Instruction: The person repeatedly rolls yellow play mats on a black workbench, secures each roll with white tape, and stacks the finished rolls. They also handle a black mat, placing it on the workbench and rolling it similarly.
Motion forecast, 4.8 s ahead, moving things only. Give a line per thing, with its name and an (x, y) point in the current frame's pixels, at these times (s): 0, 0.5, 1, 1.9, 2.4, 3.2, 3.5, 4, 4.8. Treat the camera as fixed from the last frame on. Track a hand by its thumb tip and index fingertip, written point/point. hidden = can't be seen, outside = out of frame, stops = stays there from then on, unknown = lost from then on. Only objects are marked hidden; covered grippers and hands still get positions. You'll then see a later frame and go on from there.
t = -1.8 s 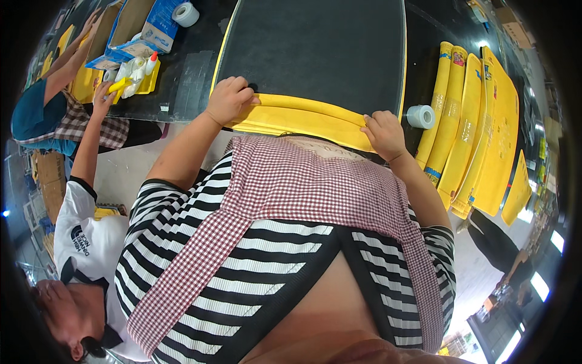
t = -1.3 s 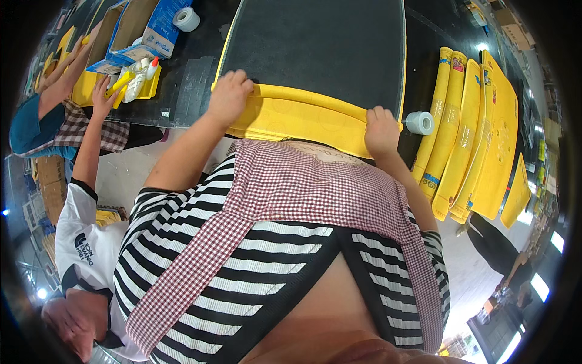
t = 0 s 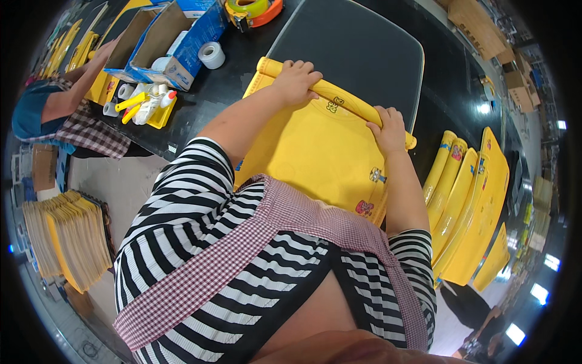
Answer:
yellow play mat with black backing: (340, 86) (317, 154) (321, 152) (343, 85) (313, 157) (308, 166) (316, 159) (333, 124) (309, 173)
roll of white tape: (407, 205) (407, 205) (407, 205) (407, 205) (407, 205) (407, 205) (407, 205) (412, 206) (420, 208)
left hand: (316, 95)/(319, 77) (270, 175)/(276, 153) (287, 166)/(282, 130) (335, 100)/(338, 84) (265, 148)/(264, 126) (237, 138)/(222, 122) (262, 144)/(265, 122) (322, 136)/(341, 113) (294, 182)/(312, 163)
right hand: (368, 125)/(377, 109) (341, 199)/(340, 186) (335, 176)/(350, 147) (366, 113)/(374, 97) (356, 202)/(368, 181) (374, 211)/(391, 199) (349, 195)/(354, 181) (410, 167)/(416, 160) (423, 209)/(428, 194)

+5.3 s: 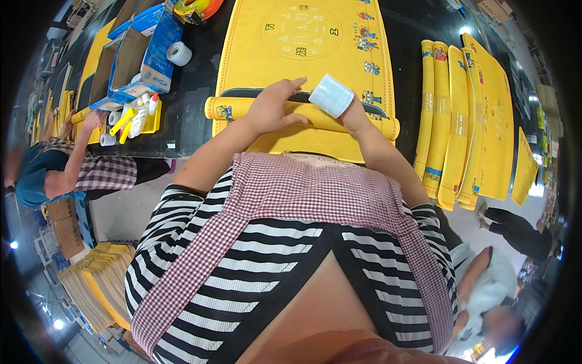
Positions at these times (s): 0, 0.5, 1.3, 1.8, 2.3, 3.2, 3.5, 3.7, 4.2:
yellow play mat with black backing: (302, 114) (303, 114) (302, 114) (302, 100) (304, 75) (305, 64) (310, 42) (307, 26) (307, 96)
roll of white tape: (331, 96) (329, 96) (307, 131) (314, 104) (309, 94) (316, 84) (324, 20) (317, 34) (331, 126)
left hand: (306, 120)/(306, 83) (316, 109)/(327, 108) (292, 94)/(291, 87) (296, 116)/(297, 88) (294, 87)/(300, 64) (291, 54)/(292, 42) (305, 62)/(306, 39) (300, 36)/(301, 18) (308, 104)/(307, 87)
right hand: (326, 90)/(319, 85) (322, 92)/(317, 85) (312, 125)/(315, 90) (314, 102)/(314, 69) (305, 89)/(303, 69) (310, 80)/(308, 60) (314, 29)/(317, 13) (309, 40)/(308, 22) (322, 114)/(319, 100)

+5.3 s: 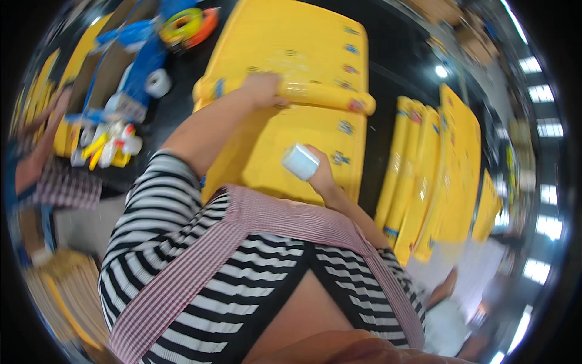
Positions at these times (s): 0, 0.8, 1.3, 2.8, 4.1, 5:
yellow play mat with black backing: (286, 92) (475, 180) (448, 180) (451, 189) stops
yellow play mat with black backing: (286, 109) (286, 109) (286, 109) (279, 103) (343, 68) (273, 86)
roll of white tape: (301, 162) (452, 224) (447, 208) (377, 184) stops
left hand: (286, 103)/(277, 86) (256, 176)/(263, 165) (248, 190)/(254, 178) (202, 169)/(194, 157) unknown
right hand: (291, 163)/(288, 151) (448, 218)/(453, 209) (446, 201)/(445, 197) (338, 192)/(343, 188) unknown

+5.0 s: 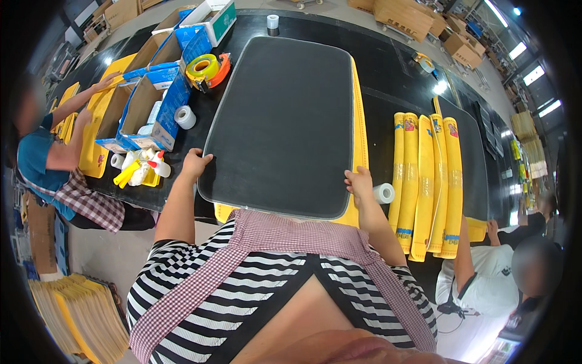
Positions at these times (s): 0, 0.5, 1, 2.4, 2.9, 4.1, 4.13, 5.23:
yellow play mat with black backing: (286, 118) (291, 121) (295, 126) (290, 125) (287, 136) (282, 164) stops
left hand: (212, 157)/(203, 153) (221, 166)/(215, 161) (232, 171)/(224, 172) (231, 192)/(237, 180) (268, 179)/(271, 162) (265, 207)/(269, 197) (265, 207)/(270, 197) (257, 206)/(261, 193)
right hand: (344, 173)/(355, 169) (353, 174)/(358, 173) (357, 182)/(365, 178) (357, 208)/(366, 189) (317, 187)/(317, 169) (304, 214)/(300, 202) (304, 214)/(299, 202) (310, 212)/(311, 201)

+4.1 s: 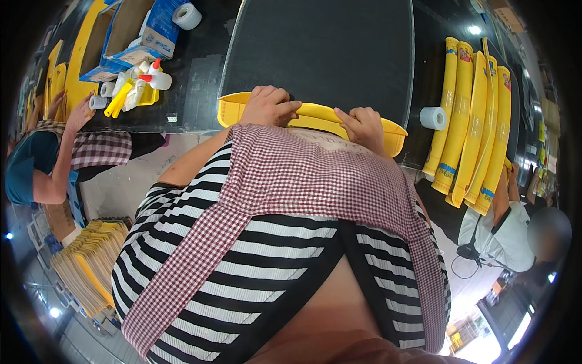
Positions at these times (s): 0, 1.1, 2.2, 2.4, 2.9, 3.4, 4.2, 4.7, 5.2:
yellow play mat with black backing: (318, 64) (319, 64) (321, 61) (321, 62) (321, 62) (321, 61) (318, 58) (325, 24) (320, 17)
left hand: (294, 115)/(301, 102) (284, 113)/(289, 98) (284, 97)/(256, 90) (283, 98)/(257, 92) (273, 93)/(254, 87) (264, 107)/(258, 99) (282, 113)/(277, 79) (306, 27)/(302, 10) (314, 49)/(305, 16)
right hand: (340, 126)/(337, 111) (347, 124)/(349, 111) (370, 120)/(384, 121) (368, 118)/(383, 121) (376, 119)/(382, 120) (374, 130)/(379, 128) (360, 124)/(375, 98) (374, 58)/(375, 49) (356, 52)/(374, 30)

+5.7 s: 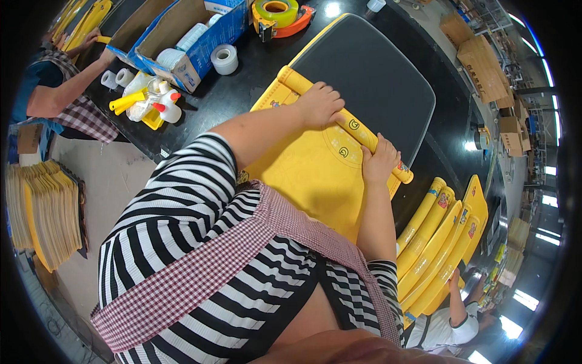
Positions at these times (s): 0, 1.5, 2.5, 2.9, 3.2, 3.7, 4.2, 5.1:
yellow play mat with black backing: (355, 109) (345, 126) (306, 178) (305, 179) (305, 175) (321, 156) (337, 142) (311, 187)
left hand: (341, 122)/(337, 107) (323, 132)/(341, 118) (229, 139)/(229, 124) (232, 137)/(231, 123) (233, 140)/(231, 125) (304, 182)/(312, 166) (322, 159)/(337, 131) (299, 196)/(322, 182)
right hand: (366, 147)/(380, 135) (357, 119)/(366, 114) (354, 229)/(365, 224) (360, 241)/(360, 239) (357, 236)/(358, 234) (353, 174)/(368, 161) (344, 175)/(364, 156) (316, 203)/(338, 178)

